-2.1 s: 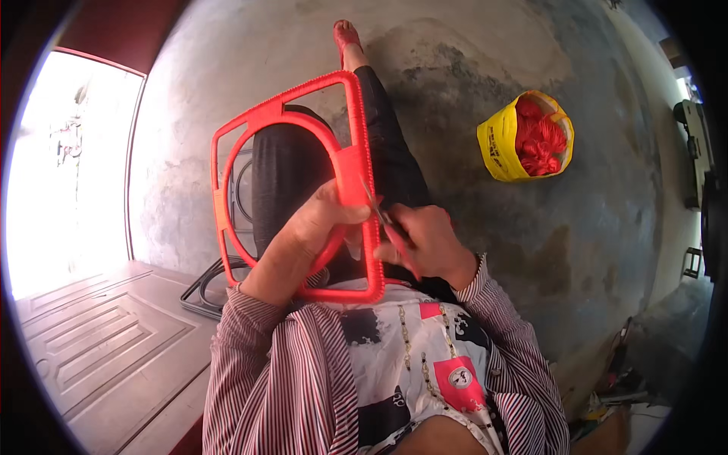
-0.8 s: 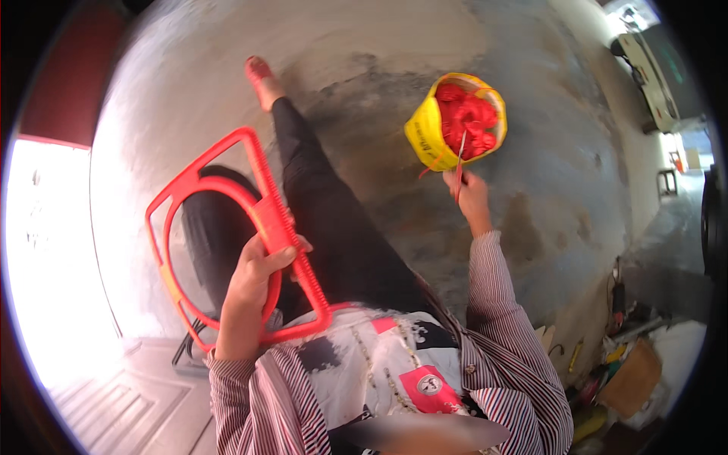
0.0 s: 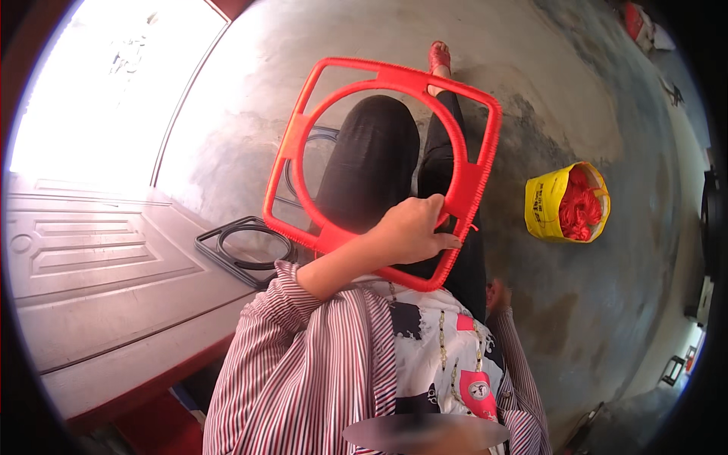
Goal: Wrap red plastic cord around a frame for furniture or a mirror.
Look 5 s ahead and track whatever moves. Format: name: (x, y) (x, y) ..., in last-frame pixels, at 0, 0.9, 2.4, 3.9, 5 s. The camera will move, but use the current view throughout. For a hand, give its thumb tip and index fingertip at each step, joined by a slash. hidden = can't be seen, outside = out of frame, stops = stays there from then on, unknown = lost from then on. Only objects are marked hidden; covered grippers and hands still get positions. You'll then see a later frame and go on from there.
red cord-wrapped frame: (379, 168) (416, 173) (426, 168) stops
left hand: (453, 242)/(431, 219) (338, 157)/(331, 146) (373, 223)/(380, 207) (369, 246)/(379, 227) (375, 242)/(380, 226)
right hand: (495, 276)/(488, 281) (507, 189)/(488, 187) (519, 162)/(501, 164) (510, 176)/(492, 170) (509, 178)/(492, 171)

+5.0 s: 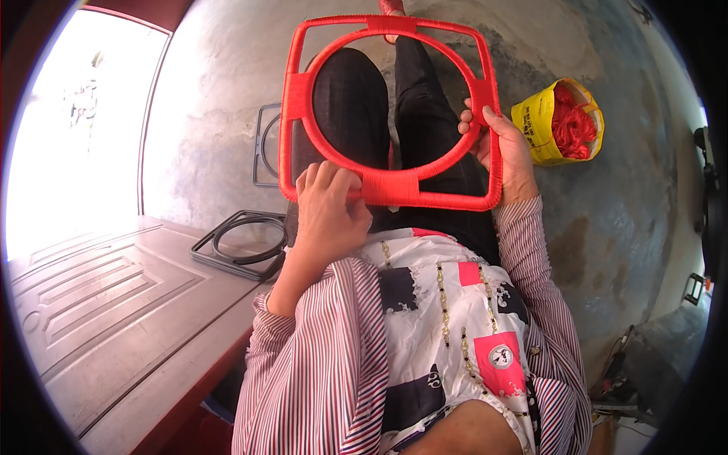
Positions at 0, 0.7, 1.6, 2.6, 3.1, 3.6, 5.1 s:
red cord-wrapped frame: (391, 109) (393, 111) (392, 112) (395, 109) (372, 78) (347, 60) (342, 91)
left hand: (356, 204)/(356, 185) (347, 202)/(352, 192) (350, 202)/(347, 194) (404, 198)/(396, 179) (394, 163)/(381, 154) (440, 137)/(435, 103) (483, 26)/(456, 35)
right hand: (489, 105)/(468, 102) (489, 107)/(469, 105) (485, 109)/(466, 107) (492, 117)/(458, 114) (474, 156)/(455, 140) (569, 104)/(533, 97) (543, 75)/(494, 70)

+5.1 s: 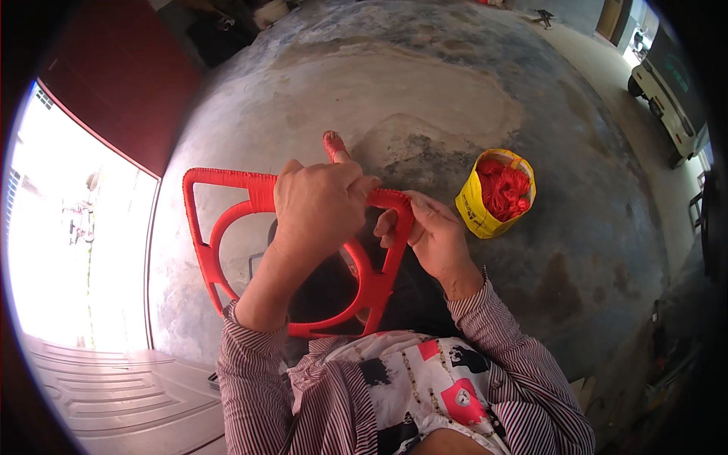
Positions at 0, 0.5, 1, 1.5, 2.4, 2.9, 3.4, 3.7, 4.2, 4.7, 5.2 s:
red cord-wrapped frame: (293, 253) (292, 249) (292, 249) (296, 259) (299, 255) (316, 255) (328, 246) (323, 245) (324, 254) (341, 254) (341, 253)
left hand: (367, 178)/(352, 192) (369, 181)/(362, 180) (327, 150)/(336, 142) (334, 154)/(348, 153) (354, 154)/(356, 157) (287, 172)/(287, 167) (241, 193)/(233, 176) (221, 185)/(246, 179) (221, 203)/(248, 195) (232, 268)/(271, 247) (232, 286)/(269, 258)
right hand: (421, 188)/(386, 204) (401, 205)/(376, 211) (373, 162)/(356, 176) (366, 162)/(360, 193) (376, 166)/(357, 193) (412, 158)/(388, 181) (434, 151)/(429, 168) (429, 149)/(424, 165) (419, 208)/(397, 214) (428, 210)/(409, 215) (429, 209)/(410, 216)

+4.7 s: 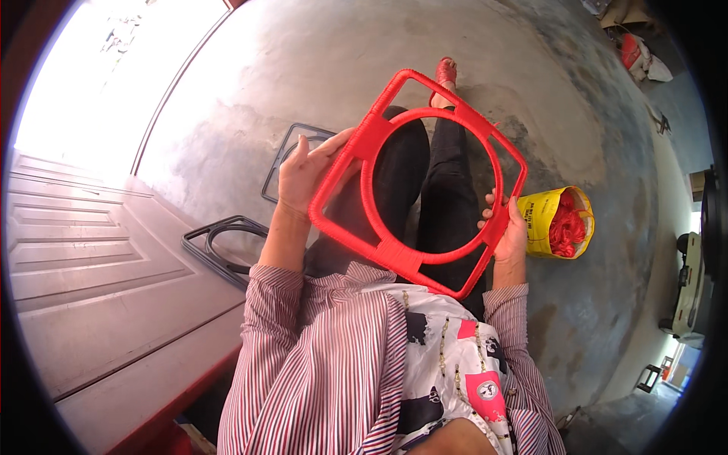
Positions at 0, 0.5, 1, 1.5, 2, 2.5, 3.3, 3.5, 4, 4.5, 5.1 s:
red cord-wrapped frame: (425, 184) (428, 183) (420, 170) (418, 171) (421, 168) (415, 173) (411, 170) (401, 170) (396, 169) (402, 173) (401, 172)
left hand: (300, 129)/(357, 131) (288, 149)/(350, 141) (299, 154)/(329, 144) (366, 195)/(348, 165) (416, 231)/(418, 207) (452, 238)/(436, 232) (444, 228)/(433, 234) (446, 224)/(435, 234) (444, 221)/(436, 233) (453, 216)/(439, 240) (453, 234)/(433, 238)
right hand: (515, 198)/(497, 190) (515, 198)/(497, 191) (515, 184)/(496, 176) (512, 188)/(495, 181) (515, 189)/(495, 177) (509, 191)/(489, 179) (508, 196)/(486, 185) (493, 215)/(475, 220) (468, 227)/(465, 234) (488, 217)/(470, 211) (480, 214)/(467, 205)

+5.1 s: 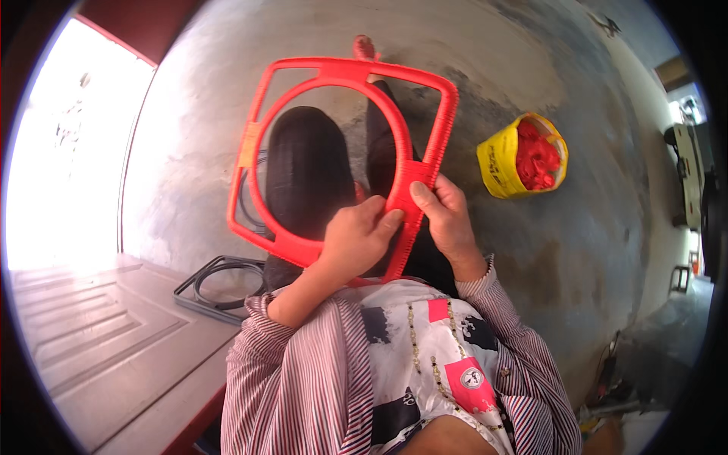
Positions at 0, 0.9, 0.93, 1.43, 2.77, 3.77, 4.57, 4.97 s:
red cord-wrapped frame: (336, 167) (333, 156) (330, 150) (184, 158) hidden outside hidden hidden
left hand: (399, 213)/(382, 223) (376, 234)/(347, 234) (377, 235)/(348, 233) (330, 311)/(291, 318) outside unknown
right hand: (417, 184)/(403, 178) (426, 137)/(400, 146) (420, 134)/(396, 144) (378, 144)/(373, 147) (387, 122)/(384, 128) (403, 131)/(398, 133) (420, 160)/(413, 164) (416, 164)/(410, 168)

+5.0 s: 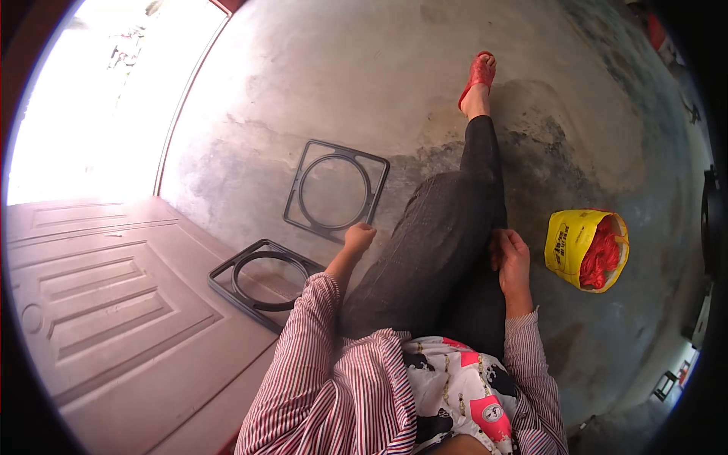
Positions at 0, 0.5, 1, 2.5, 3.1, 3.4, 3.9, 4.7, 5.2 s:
bare dark gray plastic frame: (336, 191) (336, 188) (343, 194) (448, 223) (438, 207) (439, 209) (447, 242) (496, 319) (496, 319)
bundle of red plastic cord: hidden hidden hidden (610, 257) (608, 259) (623, 282) (581, 303) (479, 338) (453, 332)
left hand: (375, 230)/(370, 231) (371, 221)/(357, 214) (376, 223)/(361, 213) (426, 292)/(417, 257) (423, 289)/(411, 253) (424, 286)/(412, 252) (396, 282)/(381, 256) (473, 341)/(480, 310) (449, 342)/(456, 315)
right hand: (501, 231)/(494, 232) (509, 227)/(502, 230) (508, 223)/(500, 227) (575, 268)/(576, 267) (602, 266)/(604, 261) (623, 300)/(621, 291) (596, 309)/(587, 290) (545, 308)/(531, 301) (473, 334)/(471, 338)

